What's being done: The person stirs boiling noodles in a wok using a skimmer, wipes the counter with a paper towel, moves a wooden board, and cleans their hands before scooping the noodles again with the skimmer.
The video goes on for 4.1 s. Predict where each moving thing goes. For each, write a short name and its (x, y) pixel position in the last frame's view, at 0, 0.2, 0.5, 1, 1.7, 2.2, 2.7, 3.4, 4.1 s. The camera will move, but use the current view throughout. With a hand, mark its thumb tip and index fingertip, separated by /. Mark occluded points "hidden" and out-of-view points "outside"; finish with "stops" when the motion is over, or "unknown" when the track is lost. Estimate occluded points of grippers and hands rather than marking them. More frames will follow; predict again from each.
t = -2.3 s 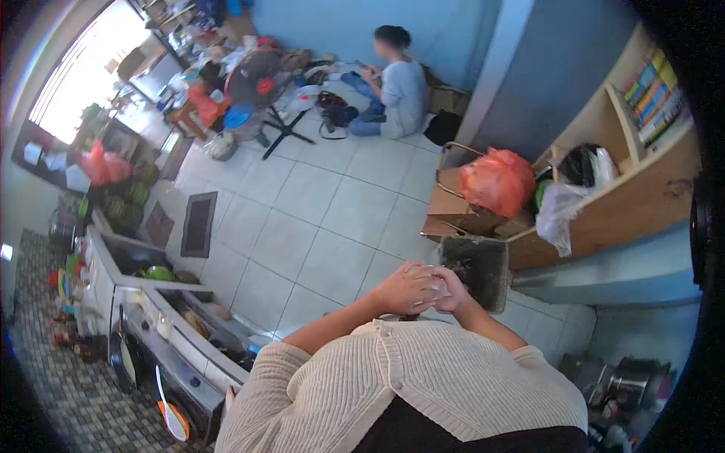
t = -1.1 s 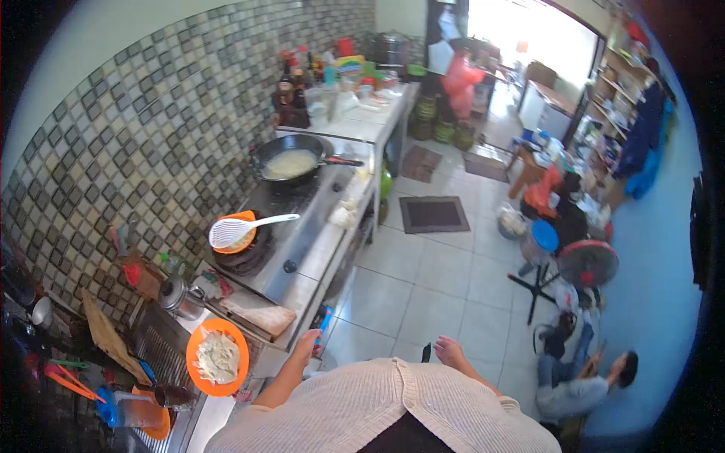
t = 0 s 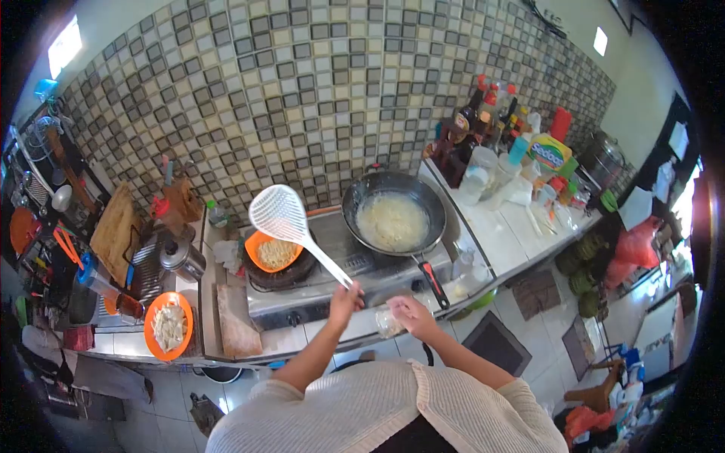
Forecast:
white plastic skimmer: (292, 229) (350, 208) (420, 189) (410, 217) (415, 202) (425, 201) (399, 226) (405, 207) (409, 205)
clump of boiled noodles: (393, 222) (393, 222) (393, 222) (383, 218) (386, 210) (382, 214) (376, 211) (383, 200) (386, 202)
left hand: (355, 284)/(358, 288) (387, 297)/(389, 299) (366, 294)/(372, 299) (301, 360)/(305, 363) (290, 338)/(296, 356) stops
right hand: (392, 314)/(390, 307) (381, 280)/(379, 269) (437, 238)/(437, 239) (435, 240)/(439, 246) (441, 234)/(442, 246) (461, 228)/(466, 231) (432, 243)/(435, 252) (437, 236)/(436, 245) (445, 238)/(446, 247)

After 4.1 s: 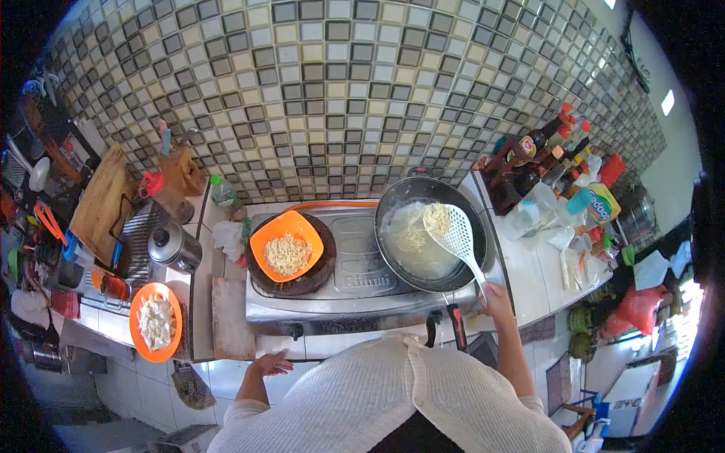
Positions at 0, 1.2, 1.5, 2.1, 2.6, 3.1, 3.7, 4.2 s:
white plastic skimmer: (457, 239) (444, 227) (458, 228) (468, 245) (446, 256) (443, 244) (451, 240) (463, 233)
clump of boiled noodles: (428, 224) (414, 216) (431, 223) (424, 247) (416, 245) (407, 229) (426, 219) (411, 231)
right hand: (484, 286)/(482, 295) (469, 264)/(466, 275) (483, 274)/(481, 284) (510, 280)/(511, 281) (476, 289)/(478, 297) (470, 279)/(468, 289) (484, 282)/(484, 292) (490, 272)/(490, 275)

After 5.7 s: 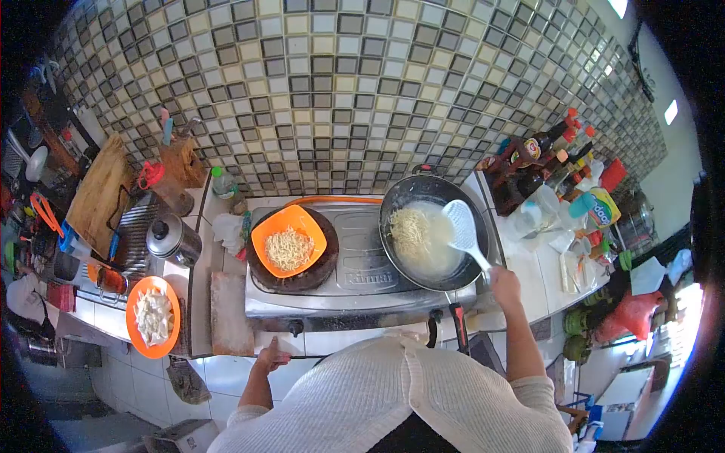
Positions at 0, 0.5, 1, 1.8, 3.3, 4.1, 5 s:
white plastic skimmer: (463, 232) (442, 244) (457, 228) (433, 235) (447, 233) (439, 239) (454, 240)
clump of boiled noodles: (410, 232) (407, 227) (416, 232) (414, 210) (416, 221) (413, 247) (424, 246)
left hand: (274, 336)/(288, 355) (275, 336)/(289, 355) (275, 337)/(289, 356) (285, 343)/(290, 356) (239, 292)/(236, 289) stops
right hand: (492, 271)/(493, 272) (475, 285)/(470, 293) (491, 274)/(490, 274) (462, 270)/(460, 280) (468, 270)/(466, 272) (479, 289)/(479, 283) (491, 287)/(489, 285)

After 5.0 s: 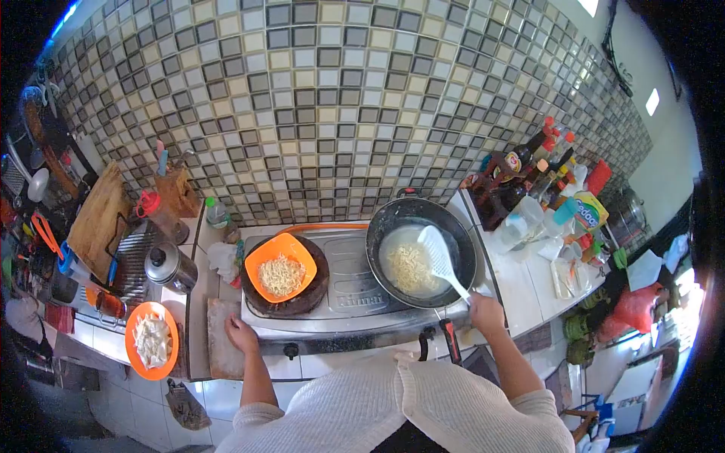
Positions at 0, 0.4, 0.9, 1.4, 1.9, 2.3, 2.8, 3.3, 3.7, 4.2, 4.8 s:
white plastic skimmer: (439, 258) (451, 272) (423, 253) (423, 255) (438, 250) (441, 234) (421, 258) (431, 257) (439, 252) (440, 246) (421, 263)
clump of boiled noodles: (410, 266) (408, 267) (395, 239) (394, 236) (410, 238) (402, 248) (392, 249) (399, 242) (411, 238) (402, 248) (392, 249)
right hand: (479, 300)/(478, 298) (488, 298)/(486, 295) (457, 282)/(455, 282) (450, 286)/(453, 294) (466, 288)/(470, 286) (470, 279)/(475, 269) (449, 288)/(449, 283) (457, 297)/(452, 292) (466, 296)/(466, 289) (472, 287)/(475, 274) (446, 296)/(447, 285)

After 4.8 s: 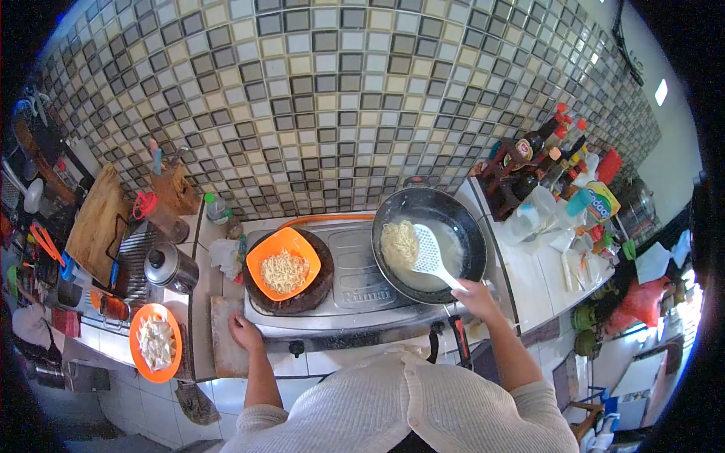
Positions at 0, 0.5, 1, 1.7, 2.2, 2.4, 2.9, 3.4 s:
white plastic skimmer: (429, 257) (447, 254) (468, 247) (469, 258) (493, 236) (501, 232) (522, 221) (488, 273)
clump of boiled noodles: (399, 243) (415, 239) (438, 229) (445, 240) (470, 218) (475, 213) (493, 201) (465, 275)
left hand: (239, 315)/(236, 313) (239, 316)/(236, 313) (239, 317)/(236, 313) (280, 369)/(270, 364) (332, 400)/(324, 394) (346, 405)/(339, 399) (352, 418)/(344, 413) (352, 409)/(346, 404)
right hand: (456, 292)/(456, 280) (470, 299)/(469, 288) (489, 301)/(487, 289) (490, 304)/(486, 294) (514, 288)/(509, 275) (526, 282)/(520, 267) (546, 276)/(539, 257) (517, 292)/(513, 280)

